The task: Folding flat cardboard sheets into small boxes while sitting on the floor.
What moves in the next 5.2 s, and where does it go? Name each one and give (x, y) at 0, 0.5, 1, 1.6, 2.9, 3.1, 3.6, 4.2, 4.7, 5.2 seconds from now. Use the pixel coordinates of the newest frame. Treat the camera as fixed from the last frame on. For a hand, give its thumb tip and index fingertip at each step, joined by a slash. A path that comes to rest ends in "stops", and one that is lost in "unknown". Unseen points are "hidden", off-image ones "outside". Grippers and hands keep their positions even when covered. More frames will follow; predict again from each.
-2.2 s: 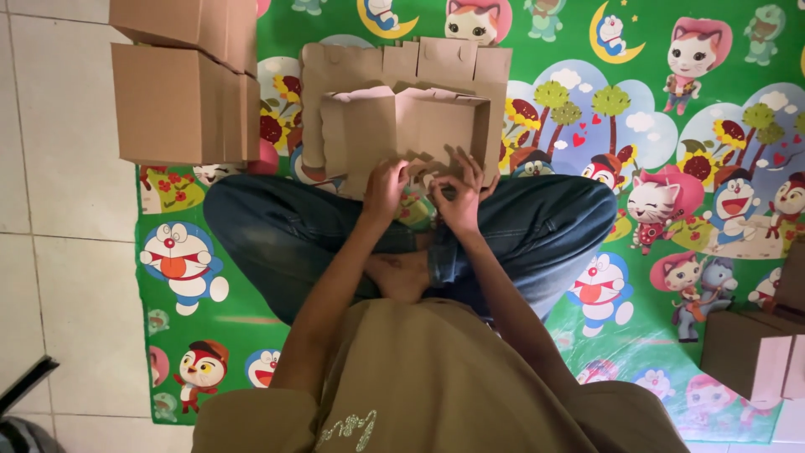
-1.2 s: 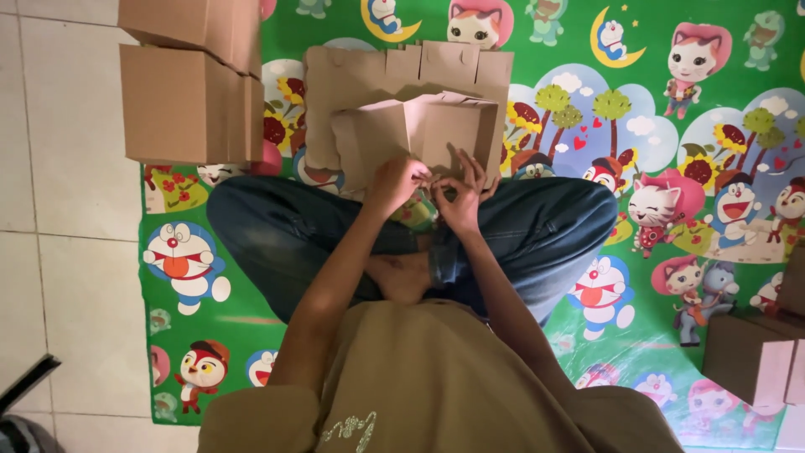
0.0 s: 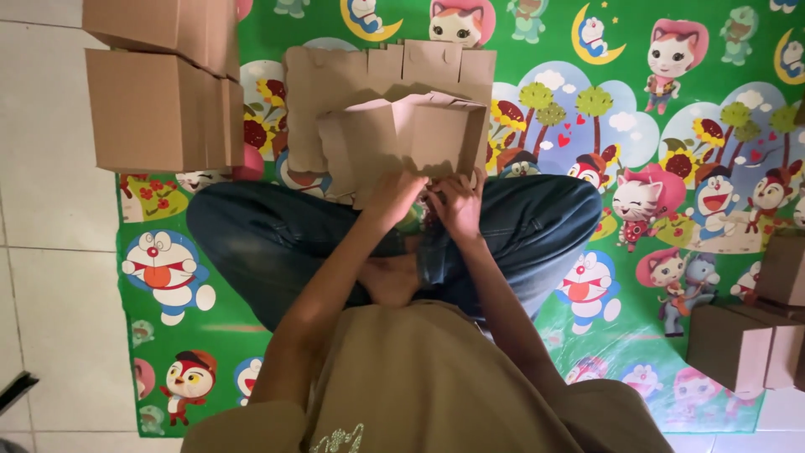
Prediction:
left hand: (416, 187)/(423, 182) (416, 175)/(417, 176) (414, 182)/(413, 185) (391, 163)/(388, 170) (435, 172)/(434, 169) (437, 178)/(438, 173) stops
right hand: (423, 192)/(433, 191) (419, 191)/(426, 177) (418, 193)/(425, 193) (446, 153)/(464, 145) (446, 170)/(445, 174) (437, 176)/(442, 177) (439, 173)/(444, 181) (450, 170)/(449, 175) (444, 179)/(447, 187) (441, 181)/(443, 188)

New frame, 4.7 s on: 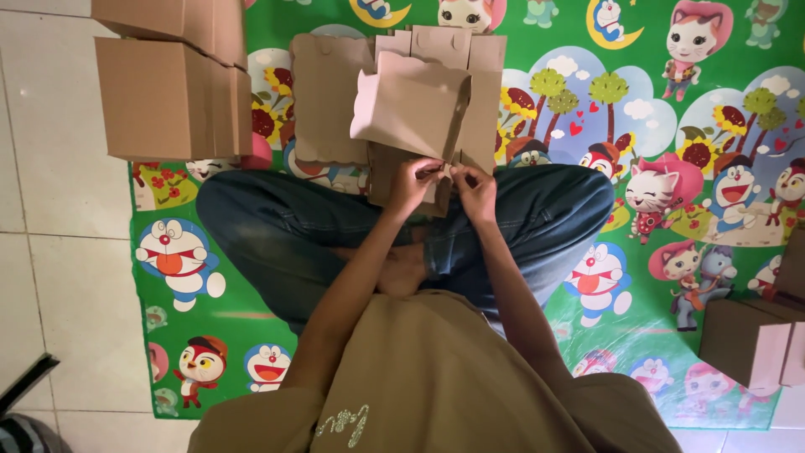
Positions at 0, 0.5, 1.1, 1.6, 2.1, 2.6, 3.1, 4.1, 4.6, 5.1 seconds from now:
small brown cardboard box with scalloped lid: (410, 128) (402, 131) (401, 126) (403, 131) (419, 135) (410, 116) (417, 113) (409, 103) (412, 108) (420, 141)
left hand: (445, 175)/(442, 163) (446, 174)/(443, 163) (430, 163)/(432, 155) (436, 169)/(429, 164) (437, 215)/(435, 193) (399, 194)/(392, 204) (406, 192)/(404, 183) (380, 134)/(380, 135) (378, 139)/(378, 130) (380, 166)/(374, 150)
right hand: (450, 170)/(453, 179) (447, 173)/(449, 180) (439, 169)/(441, 170) (432, 170)/(439, 163) (439, 167)/(447, 180) (440, 170)/(451, 171) (443, 181)/(448, 176) (440, 144)/(451, 143) (451, 139)/(455, 138) (468, 120)/(482, 105)

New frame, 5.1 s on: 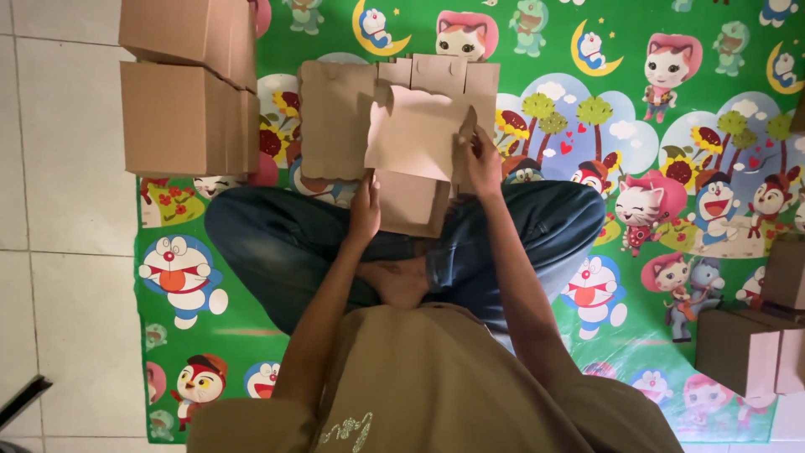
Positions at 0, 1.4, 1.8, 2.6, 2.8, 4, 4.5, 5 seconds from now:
small brown cardboard box with scalloped lid: (415, 160) (394, 185) (394, 180) (394, 184) (396, 180) (388, 180) (385, 195) (420, 175)
left hand: (377, 184)/(371, 169) (445, 174)/(441, 169) (440, 174)/(437, 164) (445, 178)/(438, 174) (440, 179)/(438, 171) (431, 182)/(429, 178) (429, 191)/(426, 187) (384, 201)/(394, 199)
right hand: (460, 140)/(474, 126) (456, 165)/(455, 163) (454, 168)/(453, 165) (446, 178)/(448, 171) (443, 183)/(446, 177) (433, 197)/(439, 180) (427, 196)/(442, 184) (481, 154)/(479, 131)

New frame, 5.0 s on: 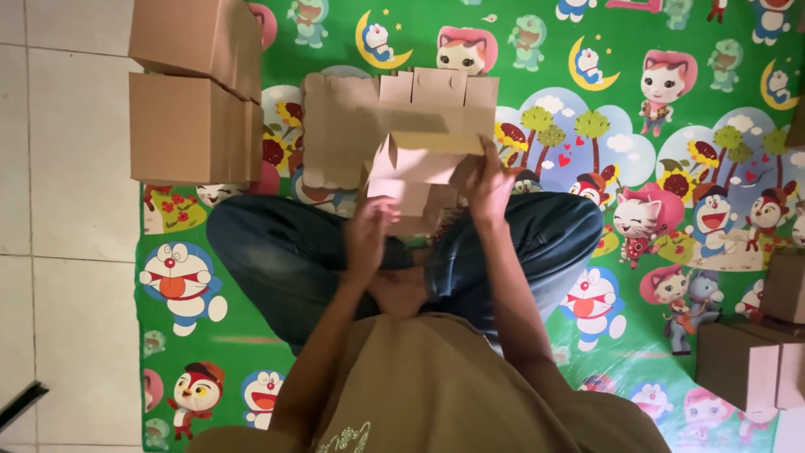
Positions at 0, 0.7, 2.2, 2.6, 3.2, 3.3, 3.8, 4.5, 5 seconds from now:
small brown cardboard box with scalloped lid: (420, 180) (428, 169) (409, 192) (404, 194) (408, 186) stops
left hand: (384, 205)/(394, 203) (399, 165)/(383, 130) (374, 213)/(367, 206) (370, 225)/(369, 217) (380, 238)/(372, 227) (380, 244)/(371, 228) (373, 249)/(365, 230) (373, 247)/(372, 227) (375, 244)/(377, 232)
right hand: (481, 160)/(479, 138) (456, 119)/(450, 104) (385, 226)/(386, 223) (391, 229)/(394, 235) (390, 232)/(394, 236) (390, 232)/(393, 238) (386, 239)/(392, 245) (384, 242)/(384, 236) (388, 245)/(385, 240)

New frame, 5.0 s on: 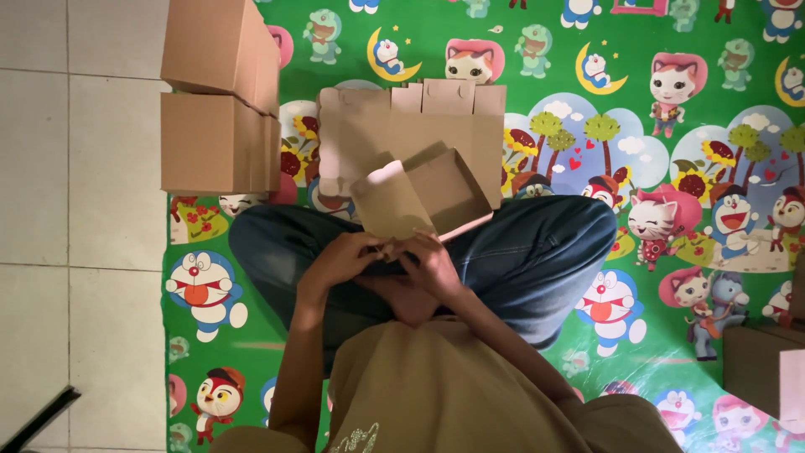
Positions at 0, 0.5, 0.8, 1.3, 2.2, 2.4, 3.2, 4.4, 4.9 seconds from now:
small brown cardboard box with scalloped lid: (420, 199) (420, 201) (417, 198) (420, 203) (416, 198) (414, 196) (420, 194) (425, 187) (425, 181)
left hand: (386, 255)/(388, 243) (385, 254)/(389, 247) (381, 252)/(386, 247) (381, 254)/(392, 250) (384, 257)/(384, 241) (383, 259)/(384, 246) (385, 245)/(387, 243) (401, 225)/(401, 216) (403, 227)/(386, 190)
right hand: (398, 255)/(396, 250) (401, 259)/(398, 255) (398, 258)/(397, 257) (396, 261)/(395, 260) (391, 256)/(394, 247) (389, 257)/(391, 248) (393, 249)/(391, 243) (402, 229)/(400, 224) (398, 218)/(396, 210)

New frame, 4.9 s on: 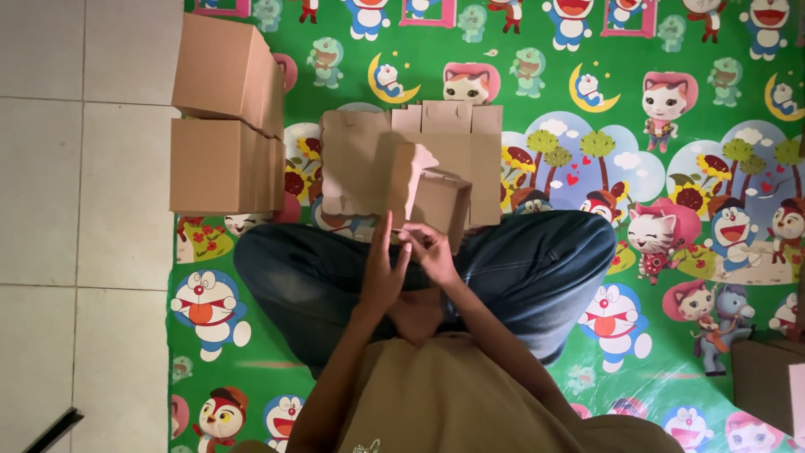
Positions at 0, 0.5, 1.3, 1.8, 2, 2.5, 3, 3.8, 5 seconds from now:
left hand: (407, 247)/(390, 211) (407, 230)/(393, 198) (382, 213)/(397, 176) (378, 184)/(389, 144) (386, 180)/(399, 144) (383, 183)/(391, 143) (379, 197)/(393, 160) (382, 203)/(395, 173) (379, 195)/(390, 162)
right hand: (403, 239)/(400, 231) (399, 248)/(394, 227) (451, 190)/(478, 159) (462, 174)/(464, 161) (464, 172)/(466, 151) (466, 178)/(463, 145) (467, 189)/(459, 160) (470, 194)/(461, 171) (465, 191)/(457, 158)

